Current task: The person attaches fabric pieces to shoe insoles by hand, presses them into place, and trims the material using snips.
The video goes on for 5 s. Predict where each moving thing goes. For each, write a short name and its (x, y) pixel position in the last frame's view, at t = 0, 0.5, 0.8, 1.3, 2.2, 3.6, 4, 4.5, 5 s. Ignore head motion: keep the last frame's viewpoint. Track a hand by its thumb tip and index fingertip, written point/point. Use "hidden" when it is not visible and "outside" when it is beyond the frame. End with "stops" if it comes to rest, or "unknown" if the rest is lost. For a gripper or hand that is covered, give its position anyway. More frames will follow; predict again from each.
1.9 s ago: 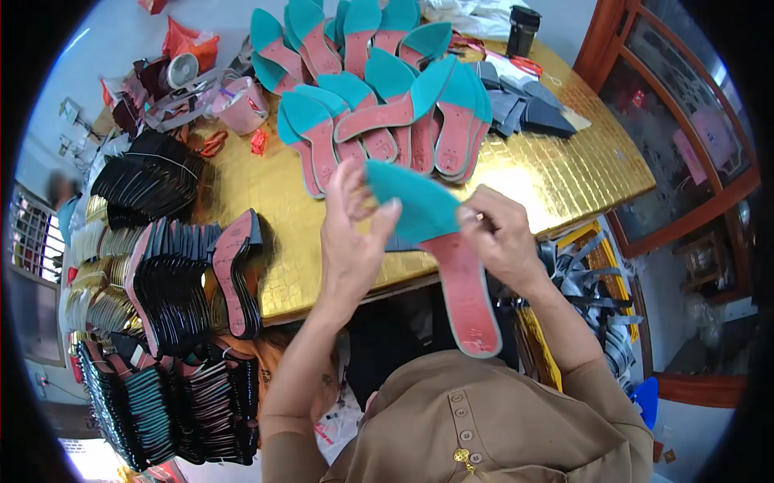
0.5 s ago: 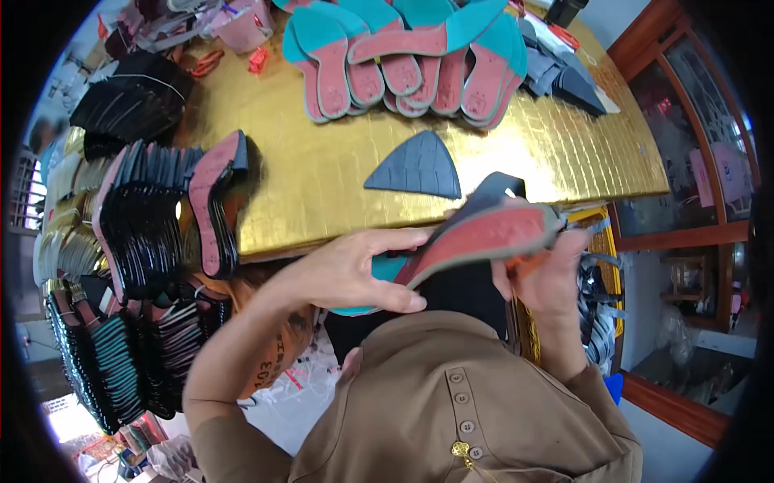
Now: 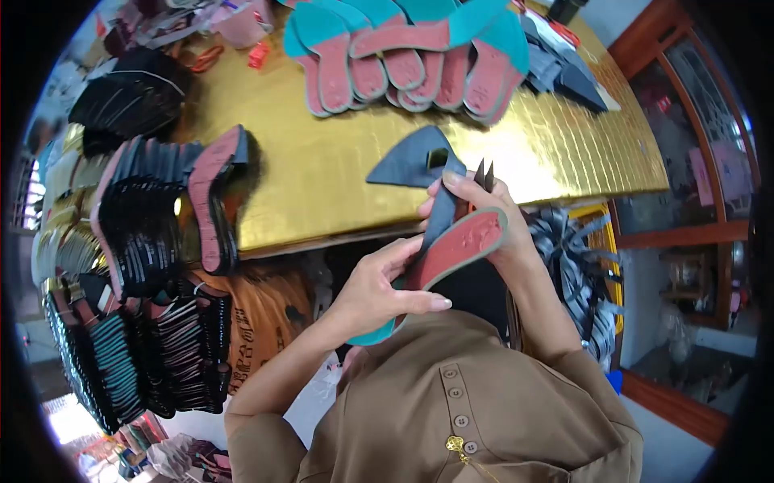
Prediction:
teal and pink insole: (426, 270) (454, 271) (455, 277) (400, 225) (429, 270) (460, 237) (480, 235) (470, 206) (466, 232)
long black binding strip: (445, 193) (478, 179) (490, 182) (459, 140) (480, 187) (528, 208) (532, 223) (456, 185) (470, 203)
orange-handled snips: (481, 185) (535, 193) (555, 192) (464, 174) (501, 227) hidden hidden (502, 244) (512, 229)
left hand: (441, 299)/(438, 243) (452, 276)/(456, 244) (429, 299)/(427, 282) (443, 244)/(418, 164) (462, 302)/(455, 234) (449, 120)/(446, 108) (443, 135)/(450, 133) (455, 258)/(447, 194) (439, 289)/(449, 233)
right hand: (462, 171)/(438, 190) (513, 187)/(504, 203) (540, 187)/(530, 209) (465, 118)/(419, 122) (509, 174)/(464, 181) (495, 211)/(484, 198) (478, 255)/(476, 194) (490, 198)/(448, 176) (482, 237)/(464, 213)

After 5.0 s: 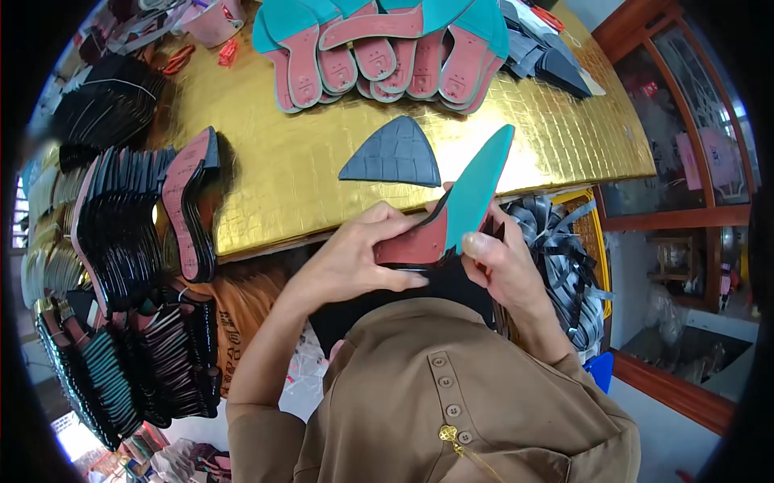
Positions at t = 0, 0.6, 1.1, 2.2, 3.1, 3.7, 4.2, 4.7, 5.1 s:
teal and pink insole: (441, 229) (478, 261) (483, 210) (453, 237) (431, 266) (400, 275) (330, 179) (319, 152) (342, 199)
long black binding strip: (445, 199) (505, 206) (500, 151) (470, 195) (527, 154) stops
orange-handled snips: (490, 226) (564, 199) hidden hidden hidden hidden (399, 171) (394, 177) (389, 182)
left hand: (416, 289)/(425, 231) (481, 339)/(468, 244) (487, 282)/(485, 177) (424, 307)/(454, 199) (418, 263)/(411, 284) (379, 264)/(395, 271) (278, 150)/(299, 157) (283, 140)/(314, 134) (308, 172)/(345, 159)
right hand: (458, 236)/(439, 211) (536, 193)/(534, 205) (549, 156)/(535, 171) (496, 201)/(482, 196) (437, 226)/(429, 224) (402, 223)/(395, 225) (366, 176)/(369, 199) (388, 222)/(382, 212) (361, 189)/(364, 188)

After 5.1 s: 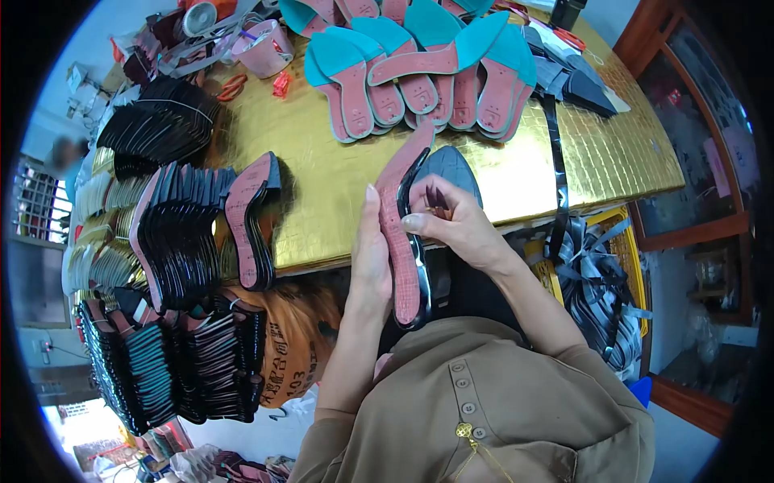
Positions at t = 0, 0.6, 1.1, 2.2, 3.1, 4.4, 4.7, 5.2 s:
teal and pink insole: (397, 217) (403, 236) (394, 235) (419, 214) (444, 246) (457, 262) (455, 261) (457, 273)
orange-handled snips: (437, 203) (432, 224) hidden hidden (485, 205) (510, 247) stops
dark gray triangular fabric piece: (451, 169) (451, 169) (451, 169) (444, 151) (463, 275) (463, 238) (461, 238) (461, 247)
left hand: (367, 195)/(398, 184) (369, 197)/(394, 196) (344, 193)/(379, 198) (437, 257)/(435, 241) (434, 295)/(436, 291) (434, 295)/(447, 275) (437, 292)/(446, 276) (444, 294)/(446, 273)
right hand: (413, 208)/(415, 207) (407, 216)/(422, 245) (397, 195)/(399, 210) (451, 186)/(451, 181) (470, 194)/(461, 214) (495, 230)/(486, 243) (495, 231)/(485, 247) (500, 232)/(493, 250)

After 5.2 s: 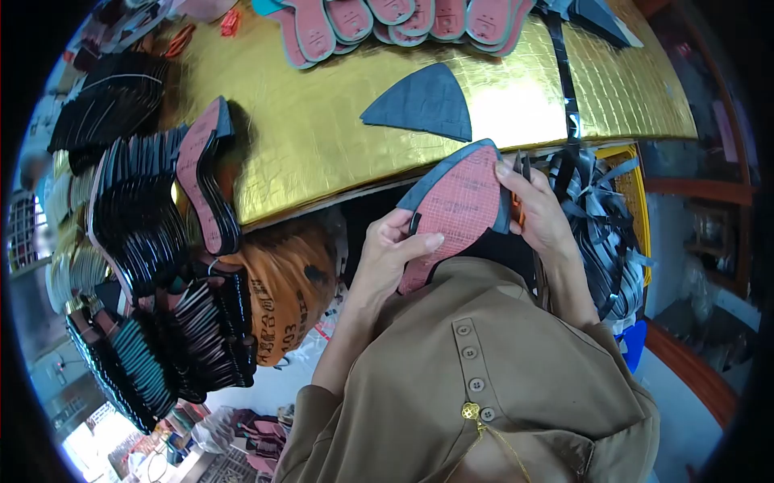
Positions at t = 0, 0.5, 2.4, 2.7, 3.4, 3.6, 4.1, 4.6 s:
teal and pink insole: (450, 217) (451, 211) (354, 189) (281, 180) (191, 170) stops
teal and pink insole: outside outside outside outside outside outside (411, 144) (417, 167)
long black binding strip: (570, 109) (570, 109) (570, 109) (566, 81) (562, 100) (535, 90) (446, 109) (452, 150)
orange-handled snips: (520, 187) (517, 171) hidden hidden hidden hidden (498, 94) (494, 127)
dark gray triangular fabric piece: (453, 184) (458, 177) (345, 124) (270, 106) (219, 117) stops
left hand: (434, 241)/(436, 213) (410, 199)/(429, 187) (365, 217)/(398, 191) (289, 205)/(316, 183) outside outside (434, 153)/(439, 142) (439, 176)/(440, 164)
right hand: (502, 164)/(494, 186) (497, 166)/(488, 183) (571, 73)/(555, 73) (557, 27)/(567, 34) (546, 38)/(538, 34) (547, 68)/(539, 56) (455, 106)/(450, 97) (450, 135)/(448, 141)

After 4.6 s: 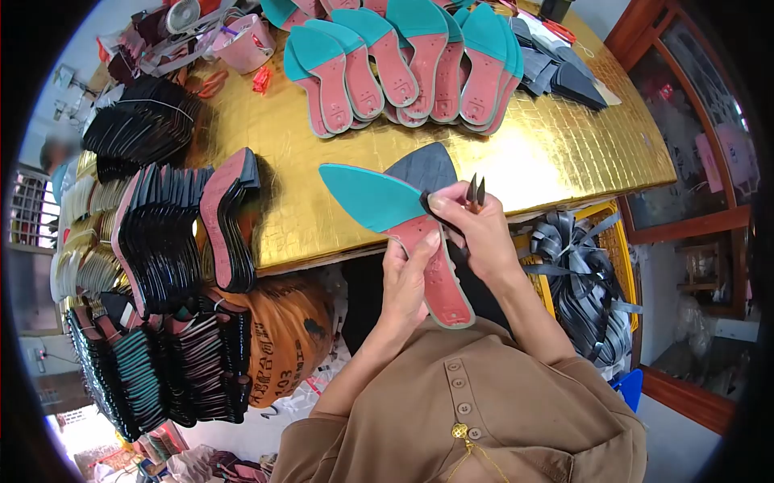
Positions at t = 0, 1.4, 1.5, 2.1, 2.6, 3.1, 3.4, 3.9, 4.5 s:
teal and pink insole: (414, 232) (438, 291) (438, 289) (459, 287) (459, 281) (459, 301) (428, 225) (406, 263) (471, 238)
long black binding strip: (443, 217) (479, 251) (480, 250) (477, 228) (505, 206) (506, 214) (462, 163) (532, 231) (541, 112)
orange-handled snips: (474, 198) (528, 240) (525, 240) (505, 199) (520, 201) (535, 204) (494, 169) (549, 252) (554, 134)
left hand: (431, 239)/(432, 229) (437, 335)/(429, 276) (437, 327)/(429, 274) (472, 311)/(471, 271) (466, 283)/(460, 253) (439, 306)/(444, 310) (453, 239)/(431, 183) (435, 279)/(436, 215) (474, 131)/(454, 98)
right hand: (439, 206)/(438, 210) (502, 238)/(485, 246) (504, 238)/(484, 242) (493, 181)/(458, 191) (519, 207)/(501, 215) (518, 204)/(500, 217) (475, 145)/(441, 146) (550, 213)/(532, 214) (509, 132)/(496, 121)

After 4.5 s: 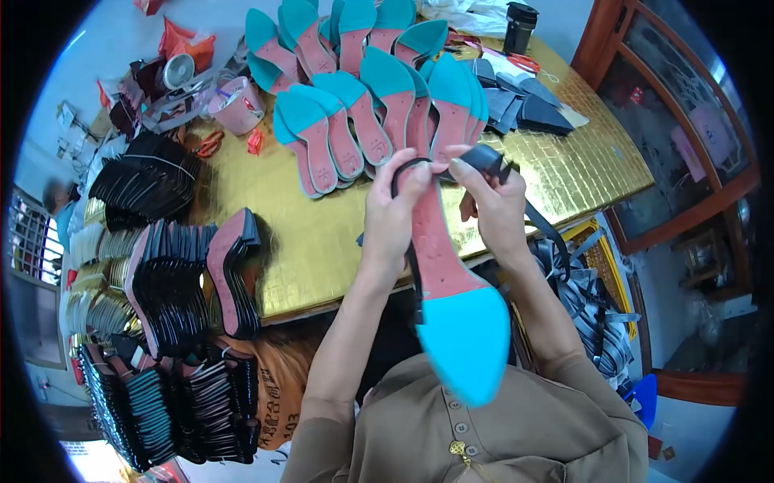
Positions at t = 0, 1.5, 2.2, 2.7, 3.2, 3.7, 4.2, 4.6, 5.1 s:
teal and pink insole: (447, 278) (451, 271) (480, 300) (488, 281) (464, 289) (413, 270) (452, 321) (429, 328) (407, 318)
long black binding strip: (484, 161) (526, 262) (507, 258) (505, 226) (494, 247) (515, 219) (523, 217) stops
orange-handled snips: (501, 176) (487, 287) hidden hidden hidden (511, 182) hidden hidden hidden
left hand: (434, 185)/(417, 157) (471, 314)/(450, 262) (485, 357)/(467, 292) (493, 339)/(494, 252) (457, 348)/(473, 254) (431, 318)/(418, 235) (436, 311)/(441, 328) (401, 321)/(412, 331) (398, 281)/(412, 286)
right hand: (461, 182)/(450, 174) (459, 305)/(454, 243) (532, 226)/(524, 248) (536, 241)/(526, 255) (504, 251)/(485, 250) (498, 166)/(487, 154) (459, 284)/(438, 268) (438, 284)/(421, 276) (417, 266)/(397, 251)

